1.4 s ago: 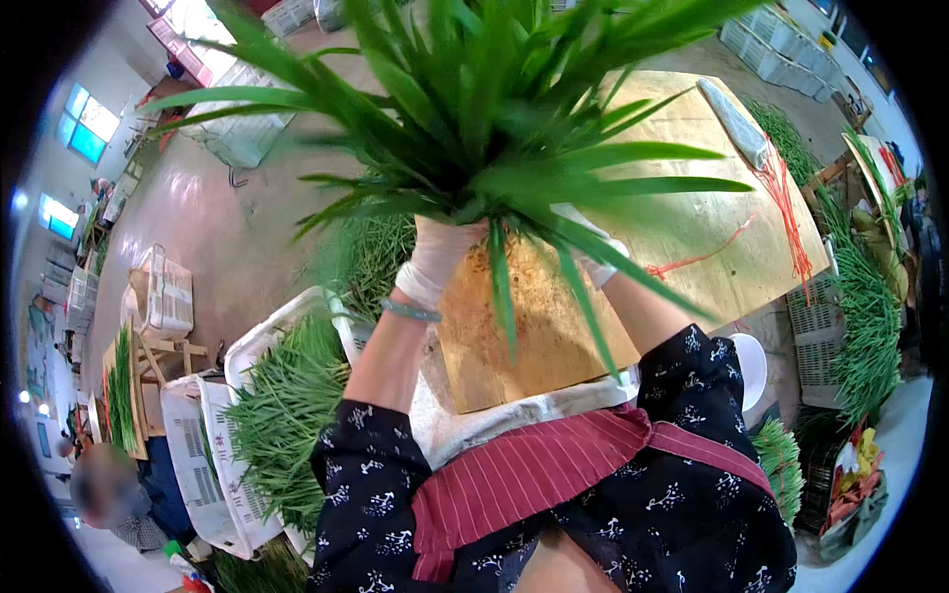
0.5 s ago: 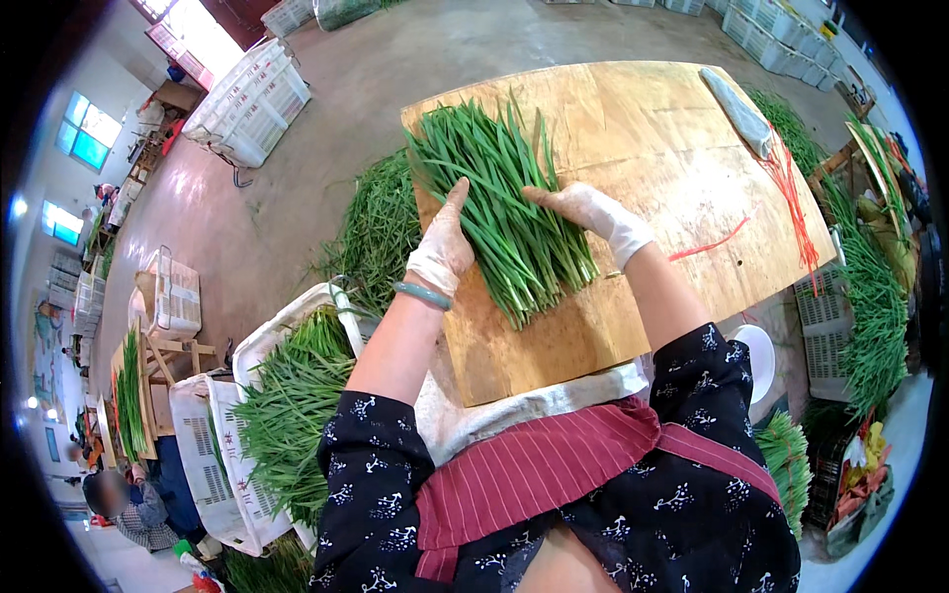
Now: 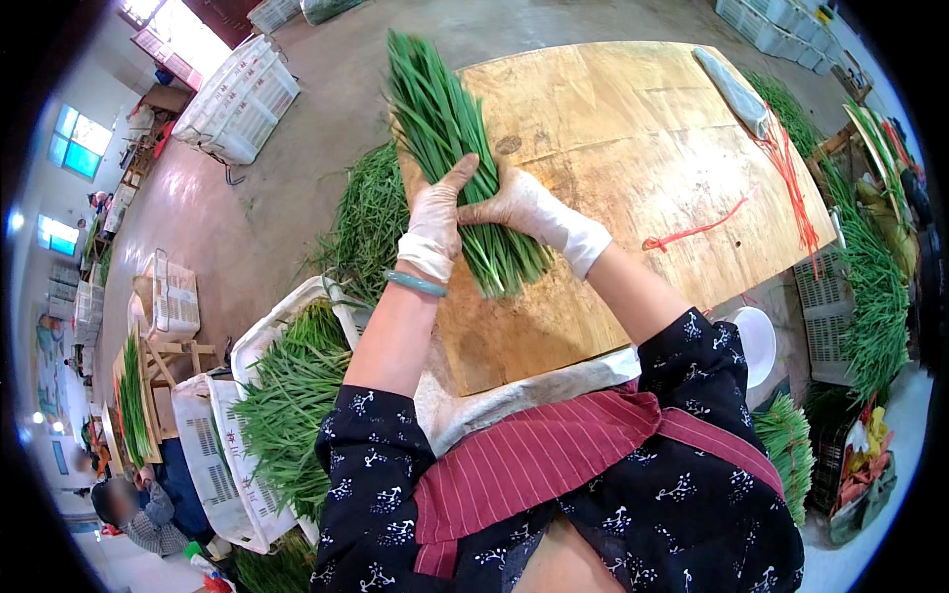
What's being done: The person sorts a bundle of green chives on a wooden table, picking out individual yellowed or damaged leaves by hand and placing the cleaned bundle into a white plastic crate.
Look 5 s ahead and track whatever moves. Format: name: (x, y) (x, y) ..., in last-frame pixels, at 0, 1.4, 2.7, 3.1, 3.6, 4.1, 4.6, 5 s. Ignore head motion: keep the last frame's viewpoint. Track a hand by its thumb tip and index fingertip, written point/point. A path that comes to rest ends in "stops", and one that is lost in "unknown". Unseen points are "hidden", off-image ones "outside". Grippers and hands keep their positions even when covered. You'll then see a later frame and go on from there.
bundle of green chives: (460, 166) (686, 130) (693, 164) stops
red tying string: (700, 230) (700, 230) (674, 240) (671, 240) (683, 240) (671, 242) stops
left hand: (475, 158)/(457, 142) (712, 133)/(705, 129) (665, 245)/(661, 235) (664, 242)/(660, 236) (680, 248)/(671, 236) (355, 366)/(349, 361) (345, 448)/(332, 439) (334, 443)/(329, 430)
right hand: (455, 218)/(478, 164) (708, 178)/(712, 159) (761, 204)/(764, 192) (760, 207)/(758, 207) (778, 219)/(784, 195) (642, 174)/(624, 148) (344, 372)/(324, 318) (361, 378)/(341, 326)

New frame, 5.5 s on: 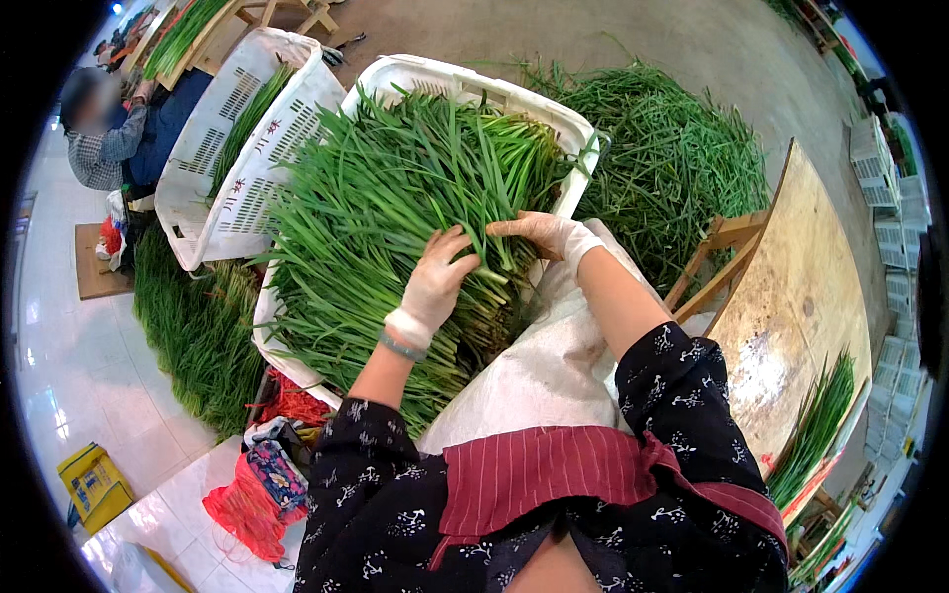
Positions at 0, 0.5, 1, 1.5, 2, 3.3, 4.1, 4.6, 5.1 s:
bundle of green chives: (452, 190) (455, 195) (467, 163) (448, 186) (450, 180) (466, 173) (792, 264) (741, 280) (715, 254)
left hand: (458, 273)/(473, 260) (476, 273)/(481, 237) (494, 293)/(500, 270) (519, 266)/(521, 250) (513, 253)/(519, 235) (483, 228)/(534, 184) (812, 342)/(813, 321) (786, 274)/(780, 273) (781, 255)/(769, 261)
right hand: (490, 231)/(487, 224) (482, 265)/(490, 224) (522, 194)/(519, 196) (497, 267)/(512, 188) (491, 254)/(520, 196) (554, 253)/(539, 159) (759, 394)/(823, 359) (827, 364)/(817, 349) (777, 292)/(758, 267)

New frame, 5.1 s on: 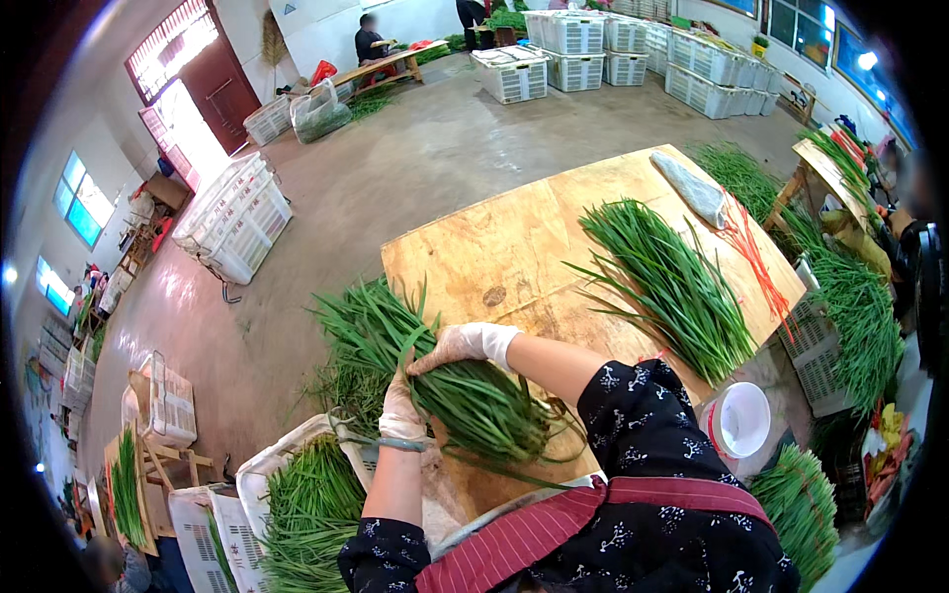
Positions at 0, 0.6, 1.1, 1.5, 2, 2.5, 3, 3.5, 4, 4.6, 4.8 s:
bundle of green chives: (437, 371) (420, 282) (449, 303) (438, 301) (424, 288) (240, 300) (238, 377) (218, 395) (222, 425) (245, 450) (238, 456)
handful of damaged chive leaves: hidden hidden hidden hidden hidden (483, 451) (345, 291) (415, 364) (290, 322) (323, 336) (369, 343)
left hand: (405, 347)/(426, 344) (438, 307)/(419, 250) (487, 269)/(462, 234) (464, 245)/(443, 213) (436, 219)/(409, 200) (187, 251)/(185, 248) (111, 337)/(116, 305) (125, 397)/(126, 383) (136, 428)/(143, 394) (159, 474)/(156, 444) (157, 484)/(160, 452)
right hand: (413, 374)/(419, 364) (427, 353)/(415, 233) (430, 328)/(417, 250) (432, 335)/(434, 241) (459, 401)/(487, 291) (487, 446)/(485, 434) (316, 300)/(307, 310) (413, 361)/(415, 376) (291, 367)/(282, 359) (308, 364)/(298, 370) (353, 315)/(341, 333)

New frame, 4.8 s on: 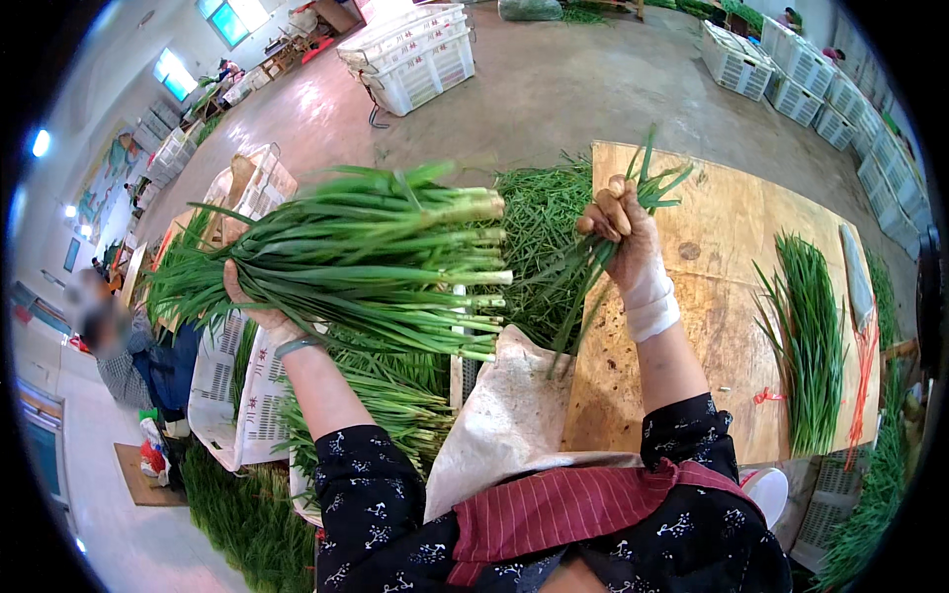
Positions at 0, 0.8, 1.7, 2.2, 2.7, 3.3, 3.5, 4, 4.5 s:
bundle of green chives: (348, 267) (346, 284) (341, 310) (349, 332) (315, 325) (298, 336) (294, 337) (303, 325) (313, 310)
handful of damaged chive leaves: (615, 222) (526, 253) hidden hidden hidden hidden hidden hidden hidden
left hand: (228, 262)/(250, 229) (232, 292)/(237, 260) (216, 326)/(211, 307) (215, 334)/(204, 300) (196, 323)/(191, 284) (179, 342)/(173, 297) (170, 343)/(164, 306) (183, 320)/(175, 291) (199, 306)/(204, 279)
right hand: (617, 186)/(587, 195) (490, 269)/(478, 282) (430, 275)/(427, 256) (581, 215)/(564, 230) (493, 203)/(481, 221) (438, 238)/(435, 215) (491, 191)/(478, 207) (418, 294)/(407, 272) (454, 294)/(424, 250)

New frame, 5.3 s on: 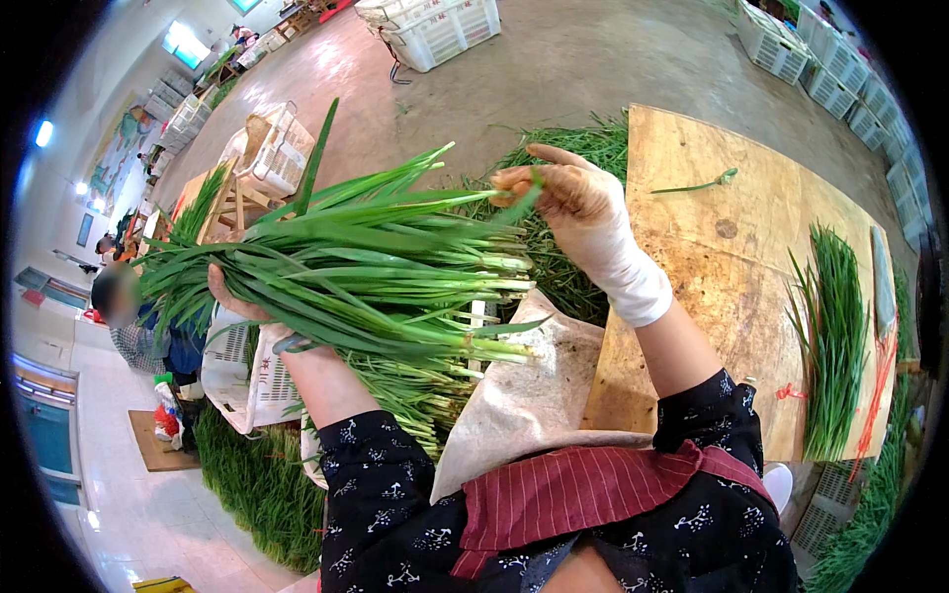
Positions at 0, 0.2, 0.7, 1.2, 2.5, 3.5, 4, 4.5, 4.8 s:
bundle of green chives: (341, 270) (343, 266) (355, 233) (352, 251) (360, 240) (373, 237) (376, 240) (386, 212) (375, 204)
left hand: (210, 270)/(218, 233) (212, 267)/(220, 230) (239, 233)/(259, 199) (235, 267)/(243, 238) (243, 259)/(250, 229) (253, 261)/(264, 225) (253, 265)/(267, 232) (259, 241)/(281, 219) (257, 241)/(277, 220)
right hand: (529, 194)/(511, 179) (568, 187)/(571, 167) (470, 168)/(464, 167) (561, 150)/(537, 143) (478, 197)/(465, 195) (481, 218)/(476, 219) (500, 190)/(488, 167) (501, 193)/(480, 189) (620, 144)/(603, 149)

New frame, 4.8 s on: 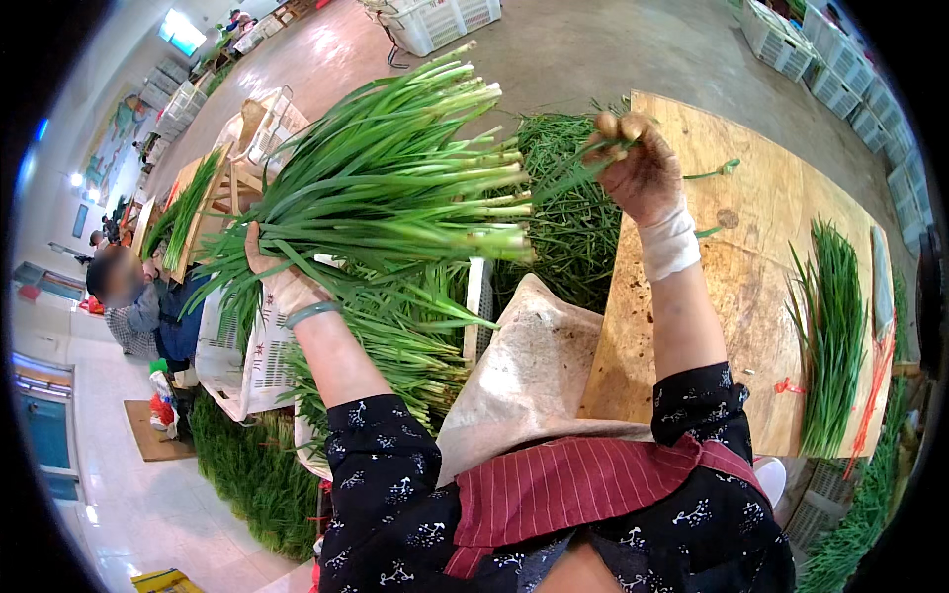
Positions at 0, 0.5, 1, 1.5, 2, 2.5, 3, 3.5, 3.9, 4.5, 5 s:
bundle of green chives: (371, 185) (386, 194) (378, 198) (372, 197) (373, 190) (377, 186) (367, 173) (371, 160) (367, 103) (374, 83) (384, 74)
left hand: (250, 224)/(270, 202) (265, 222)/(287, 196) (256, 226)/(271, 196) (260, 223)/(279, 199) (276, 213)/(292, 197) (274, 195)/(289, 179) (262, 210)/(277, 189) (266, 186)/(282, 165) (263, 125)/(272, 106) (233, 106)/(249, 79) (235, 93)/(250, 74)
right hand: (624, 127)/(606, 132) (492, 201)/(481, 198) (521, 172)/(511, 157) (561, 157)/(554, 153) (483, 188)/(468, 184) (518, 229)/(515, 239) (558, 173)/(545, 182) (624, 153)/(607, 168) (551, 193)/(547, 181) (494, 248)/(489, 256) (495, 176)/(481, 165)

